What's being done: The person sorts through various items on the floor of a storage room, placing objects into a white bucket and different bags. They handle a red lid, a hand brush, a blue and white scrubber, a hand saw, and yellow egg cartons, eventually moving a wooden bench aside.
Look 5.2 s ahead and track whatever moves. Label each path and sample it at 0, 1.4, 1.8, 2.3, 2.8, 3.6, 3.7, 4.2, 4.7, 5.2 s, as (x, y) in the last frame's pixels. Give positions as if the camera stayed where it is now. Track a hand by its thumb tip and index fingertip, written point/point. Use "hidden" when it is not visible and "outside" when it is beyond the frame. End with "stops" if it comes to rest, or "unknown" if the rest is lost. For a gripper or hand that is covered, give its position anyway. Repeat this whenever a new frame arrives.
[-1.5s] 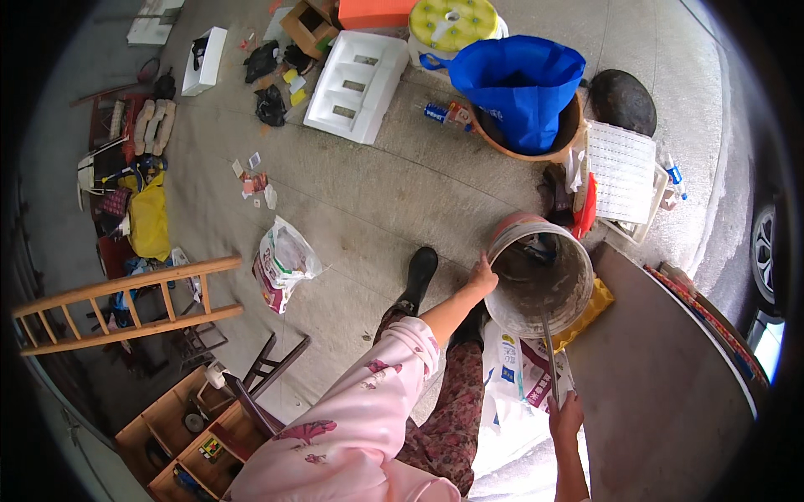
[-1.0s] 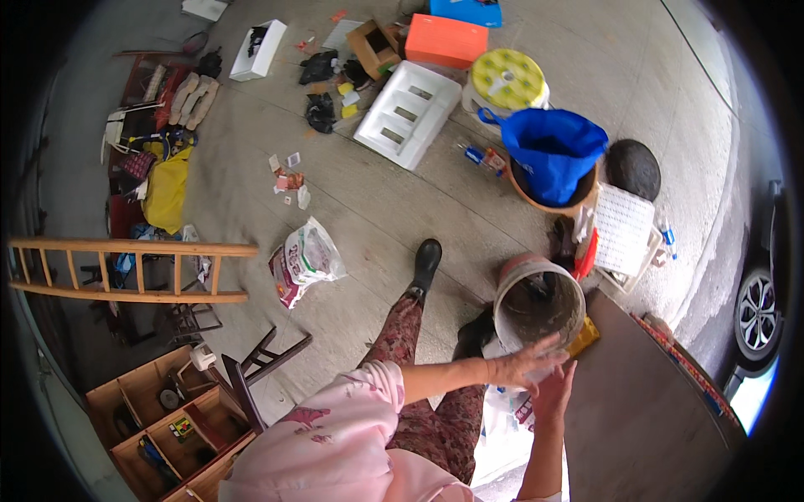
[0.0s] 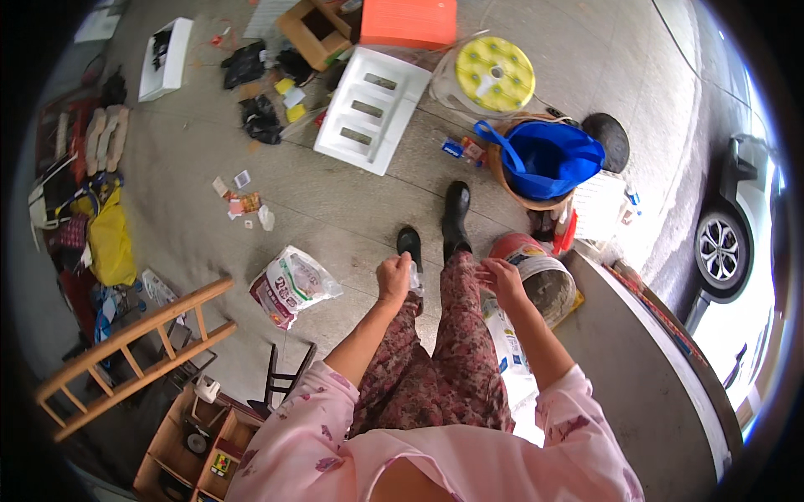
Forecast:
empty Pepsi plastic bottle: (452, 148) (458, 147) (466, 163) (463, 178) (475, 214) (327, 221) (306, 227) (305, 182) (334, 156) (264, 259)
crumpled clear plastic scrap: (413, 280) (424, 229) (434, 226) (447, 264) (454, 307) (380, 318) (372, 318) (342, 297) (319, 300) (333, 383)
left hand: (405, 253)/(405, 268) (423, 209)/(424, 209) (443, 198)/(445, 206) (457, 225)/(459, 238) (457, 261)/(459, 273) (370, 274)/(382, 277) (358, 272)/(373, 274) (305, 253)/(325, 261) (309, 303)/(298, 296) (325, 387)/(317, 380)
right hand: (489, 259)/(482, 261) (454, 177)/(452, 172) (459, 181)/(444, 183) (460, 206)/(453, 195) (491, 183)/(501, 171) (379, 236)/(366, 240) (368, 258)/(358, 256) (374, 215)/(358, 197) (352, 135)/(371, 139) (261, 247)/(267, 232)

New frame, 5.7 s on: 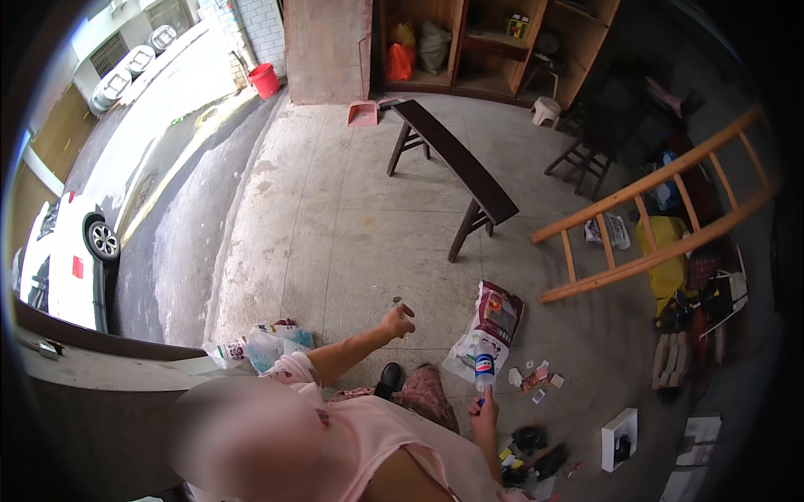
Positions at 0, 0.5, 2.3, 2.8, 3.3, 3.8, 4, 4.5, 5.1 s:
empty Pepsi plastic bottle: (484, 369) (442, 256) (389, 69) (415, 56) (435, 36) (445, 32) stops
crumpled clear plastic scrap: (414, 334) (383, 252) (369, 74) (399, 65) (415, 55) (417, 50) (418, 51) (425, 52) (428, 57)
left hand: (411, 328)/(411, 317) (382, 251)/(382, 249) (370, 72)/(369, 74) (399, 64)/(401, 64) (415, 54)/(415, 54) (419, 49)/(416, 50) (419, 49)/(415, 50) (424, 50)/(425, 52) (428, 56)/(427, 57)
right hand: (490, 387)/(482, 392) (464, 270)/(462, 276) (407, 70)/(406, 74) (429, 57)/(428, 61) (447, 36)/(447, 39) (451, 30)/(454, 33) (451, 28)/(455, 29) (448, 30)/(452, 29) (447, 30)/(447, 29)

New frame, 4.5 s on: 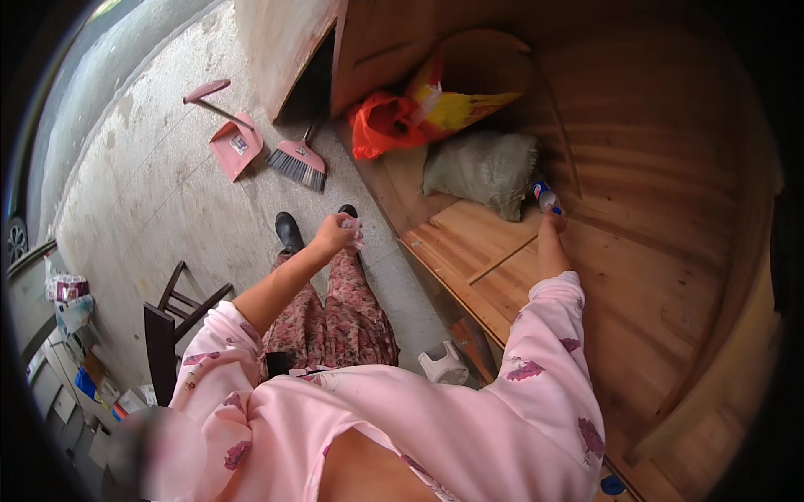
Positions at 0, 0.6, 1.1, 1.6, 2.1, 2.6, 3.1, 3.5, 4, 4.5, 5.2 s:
empty Pepsi plastic bottle: (545, 197) (533, 188) (533, 188) (523, 188) (546, 191) hidden hidden hidden hidden hidden hidden
crumpled clear plastic scrap: (353, 231) (351, 237) (414, 220) (473, 205) (524, 193) (524, 207) (393, 185) (319, 234) (228, 304) (220, 337) (264, 433)
left hand: (357, 226)/(357, 225) (350, 237)/(353, 232) (461, 197)/(457, 191) (508, 188)/(506, 178) (517, 178)/(515, 175) (517, 191)/(514, 195) (378, 191)/(382, 200) (289, 185)/(308, 189) (236, 300)/(225, 293) (225, 338)/(207, 340) (262, 431)/(266, 431)
right hand: (546, 201)/(557, 206) (549, 194)/(556, 192) (553, 194)/(556, 193) (548, 201)/(549, 199) (544, 190)/(548, 186) (527, 190)/(533, 186) (427, 158)/(424, 151) (298, 202)/(298, 206) (227, 292)/(227, 296) (213, 344)/(216, 345) (212, 327)/(214, 327)

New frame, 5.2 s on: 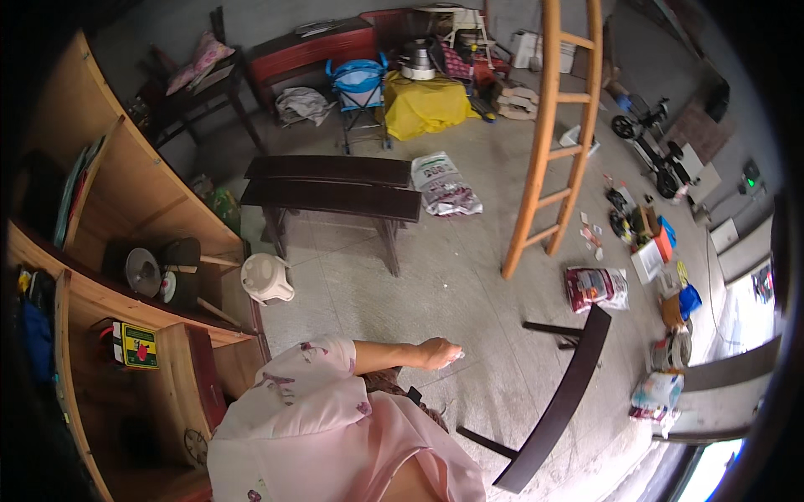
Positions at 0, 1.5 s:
left hand: (456, 362)/(452, 357) (403, 181)/(398, 180)
right hand: (468, 450)/(465, 452) (495, 238)/(494, 243)

